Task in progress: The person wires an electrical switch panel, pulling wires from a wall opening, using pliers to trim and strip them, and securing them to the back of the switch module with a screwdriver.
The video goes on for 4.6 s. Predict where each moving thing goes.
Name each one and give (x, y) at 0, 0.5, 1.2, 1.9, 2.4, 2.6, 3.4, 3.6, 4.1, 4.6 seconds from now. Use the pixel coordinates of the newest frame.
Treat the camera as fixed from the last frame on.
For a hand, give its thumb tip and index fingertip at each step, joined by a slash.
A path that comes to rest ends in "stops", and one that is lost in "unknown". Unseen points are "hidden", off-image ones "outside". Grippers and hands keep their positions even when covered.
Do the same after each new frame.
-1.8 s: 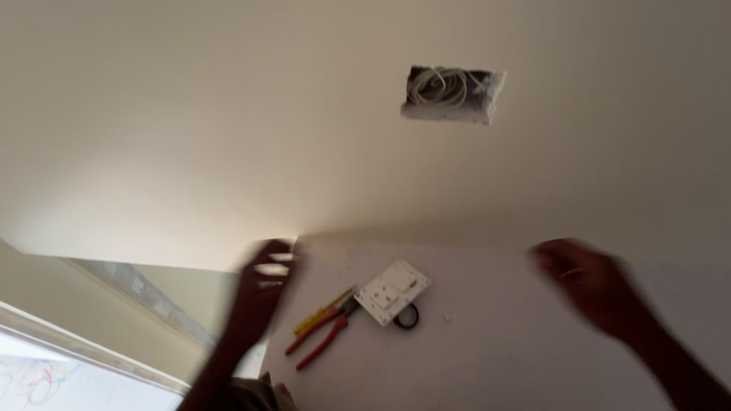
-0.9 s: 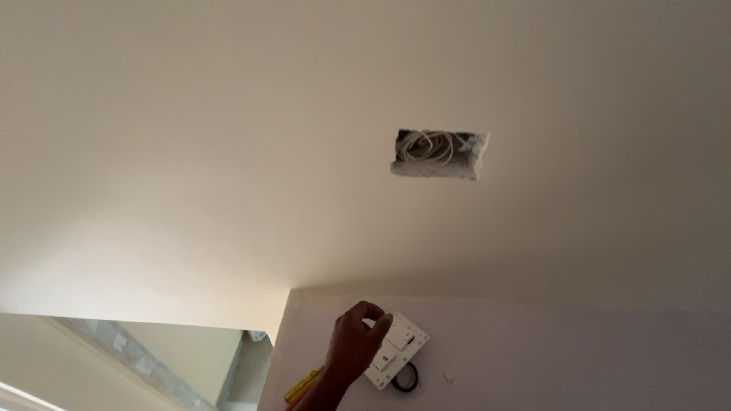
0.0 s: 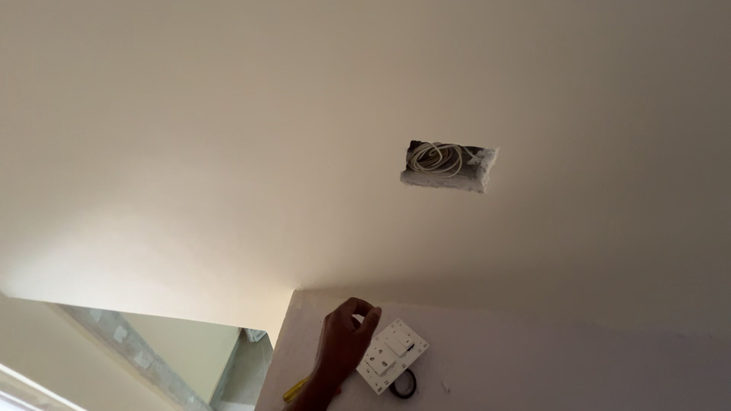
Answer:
long coiled yellow wire: (436, 159) (436, 159) (432, 159) (425, 170) (417, 248) (383, 268) (436, 259) (432, 266) (427, 263) (431, 257)
red and black wires: hidden hidden hidden (433, 160) (416, 191) stops
left hand: (378, 309)/(372, 314) (374, 332)/(366, 333) (448, 185)/(417, 140) (437, 197)/(421, 184) (449, 294)/(447, 282) (391, 335)/(385, 354) (409, 340)/(389, 308) (397, 326)/(389, 325) (389, 266)/(378, 267) (455, 281)/(439, 296)
right hand: (350, 393)/(359, 373) (371, 374)/(378, 356) (455, 331)/(459, 339) (456, 312)/(465, 325) (457, 306)/(459, 312) (456, 309)/(458, 323) (459, 298)/(458, 297) (460, 298)/(457, 298) (455, 311)/(453, 310) (493, 272)/(493, 268)

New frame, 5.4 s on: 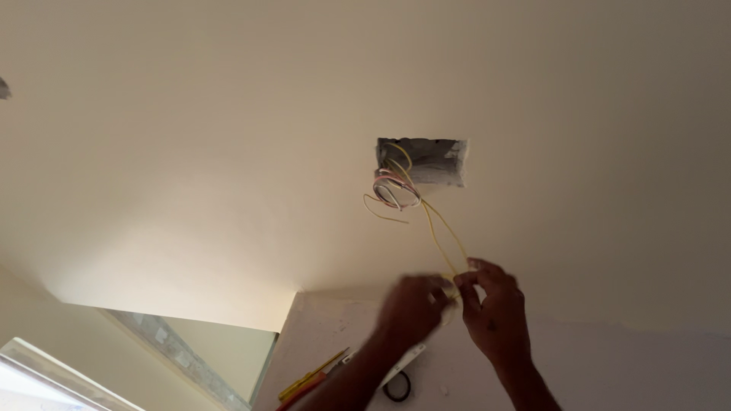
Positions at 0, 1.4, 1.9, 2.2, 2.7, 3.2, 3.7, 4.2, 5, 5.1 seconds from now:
white switch panel: (405, 360) (405, 360) (405, 360) (405, 360) (405, 360) (405, 360) (405, 360) (405, 360) (405, 360) (378, 359)
long coiled yellow wire: (445, 251) (465, 284) (458, 305) (422, 281) (430, 261) (441, 277) stops
red and black wires: (394, 190) (400, 186) (409, 217) (409, 217) (409, 217) (412, 240) (403, 248) (404, 259) (436, 231) (436, 231)
left hand: (454, 297)/(451, 285) (421, 207)/(433, 217) (431, 363)/(422, 362) (451, 394)/(442, 387) (368, 268)/(356, 256) (393, 303)/(405, 312) (386, 356)/(407, 354) (369, 303)/(366, 287) (347, 386)/(349, 357) (358, 403)/(359, 344)
right hand: (461, 278)/(461, 276) (499, 256)/(482, 267) (487, 264)/(490, 250) (415, 288)/(420, 292) (508, 368)/(509, 372) (448, 363)/(455, 345) (405, 317)/(398, 313) (397, 322)/(395, 319) (404, 405)/(416, 393) (397, 406)/(416, 384)

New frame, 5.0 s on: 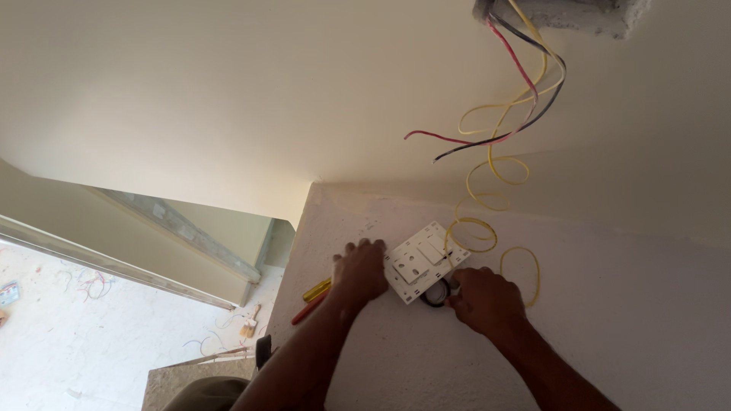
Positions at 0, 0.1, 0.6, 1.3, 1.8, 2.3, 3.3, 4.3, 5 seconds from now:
white switch panel: (426, 261) (425, 262) (424, 250) (424, 254) (434, 260) (426, 279) (443, 278) (438, 273) (450, 267)
yellow screwdriver: (318, 289) (318, 289) (318, 289) (318, 289) (318, 289) (318, 289) (328, 284) (396, 249) (492, 220)
left hand: (382, 281)/(382, 252) (394, 299)/(395, 240) (422, 299)/(408, 230) (392, 226)/(391, 226) (400, 232)/(400, 234) (402, 250)/(400, 249) (362, 281)/(355, 265) (396, 227)/(393, 227) (455, 254)/(426, 222)
right hand: (446, 305)/(458, 293) (440, 307)/(459, 285) (444, 295)/(457, 295) (491, 260)/(504, 266) (470, 256)/(479, 265) (463, 281)/(477, 285) (467, 277)/(469, 268) (473, 273)/(467, 266) (493, 229)/(489, 222)

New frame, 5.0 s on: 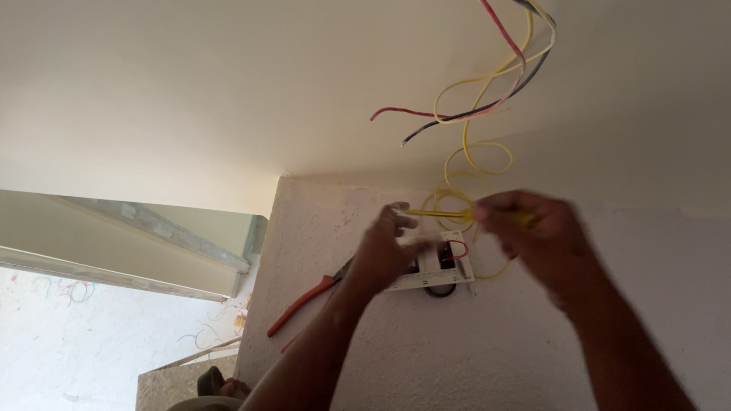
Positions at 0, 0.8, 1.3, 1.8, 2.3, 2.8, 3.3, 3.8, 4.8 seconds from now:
white switch panel: (432, 261) (430, 266) (438, 235) (437, 231) (428, 225) (423, 223) stops
yellow screwdriver: (474, 215) (516, 231) (529, 209) (529, 208) (526, 206) (522, 208) (511, 221) (504, 240) (494, 239)
left hand: (437, 245)/(405, 210) (426, 314)/(402, 235) (435, 287)/(405, 224) (432, 286)/(403, 216) (430, 277)/(396, 204) (423, 274)/(394, 203) (397, 259)/(391, 202) (386, 253)/(395, 201) (385, 250)/(393, 199)
right hand: (476, 219)/(472, 210) (500, 222)/(516, 201) (511, 204)/(545, 175) (511, 203)/(544, 177) (517, 202)/(542, 189) (515, 203)/(541, 190) (507, 215)/(526, 221) (501, 229)/(511, 240) (490, 239)/(509, 244)

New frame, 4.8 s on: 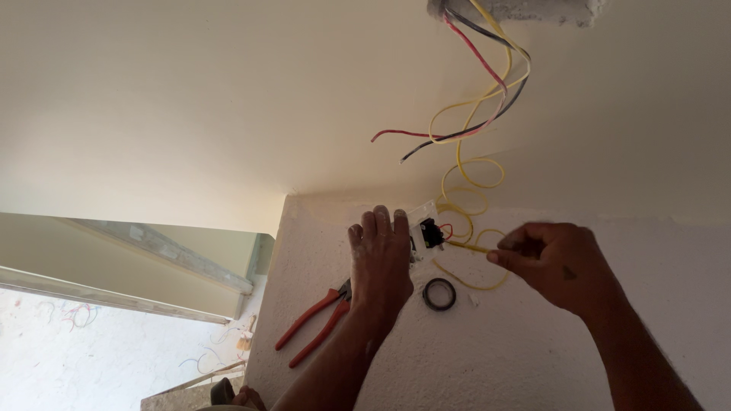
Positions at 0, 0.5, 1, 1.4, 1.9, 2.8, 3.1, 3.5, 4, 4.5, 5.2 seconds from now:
white switch panel: (419, 236) (419, 248) (415, 245) (413, 246) (413, 249) (417, 269) stops
red-handled pliers: (328, 309) (328, 309) (328, 309) (328, 309) (328, 309) (349, 273) (321, 275) (406, 247) (579, 263) (563, 263) (483, 305)
yellow screwdriver: (490, 251) (502, 246) (494, 248) (488, 249) (484, 251) (476, 303) (482, 308) stops
left hand: (387, 265)/(394, 216) (395, 276)/(393, 231) (389, 276)/(391, 225) (386, 273)/(387, 225) (384, 277)/(387, 231) (353, 303)/(339, 282) (336, 289)/(328, 278) (421, 234)/(411, 233) (466, 275)/(473, 263) (521, 257)/(513, 252) (397, 249)/(402, 236)
right hand: (487, 251)/(506, 256) (495, 248)/(513, 243) (482, 254)/(500, 245) (482, 251)/(493, 244) (475, 254)/(489, 245) (462, 295)/(477, 278) (459, 279)/(473, 266) (413, 315)/(413, 256) (548, 287)/(533, 271) (516, 272)/(499, 269) (466, 316)/(455, 304)

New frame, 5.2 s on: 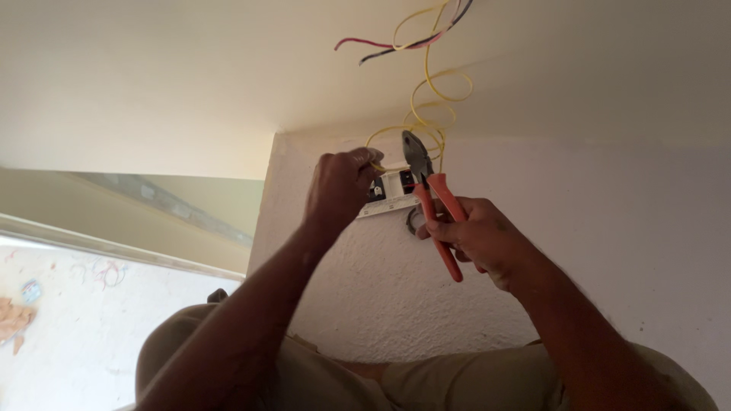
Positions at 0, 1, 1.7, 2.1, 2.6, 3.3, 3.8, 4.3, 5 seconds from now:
red-handled pliers: (433, 198) (415, 189) (411, 184) (411, 184) (411, 180) (412, 192) (422, 205) (418, 190) (433, 195)
long coiled yellow wire: (432, 97) (422, 93) (418, 93) stops
left hand: (371, 168)/(377, 157) (376, 162)/(395, 165) (381, 169)/(390, 177) (381, 166)/(387, 178) (381, 162)/(386, 174) (382, 165)/(383, 179) (385, 186)/(391, 194) (386, 183)/(393, 181) (392, 158)/(369, 182)
right hand: (432, 224)/(426, 218) (421, 223)/(417, 217) (417, 220)/(417, 218) (417, 220)/(417, 210) (420, 220)/(418, 227) (415, 212)/(415, 224) (417, 228)/(422, 241) (420, 225)/(430, 242) (431, 201)/(417, 228)

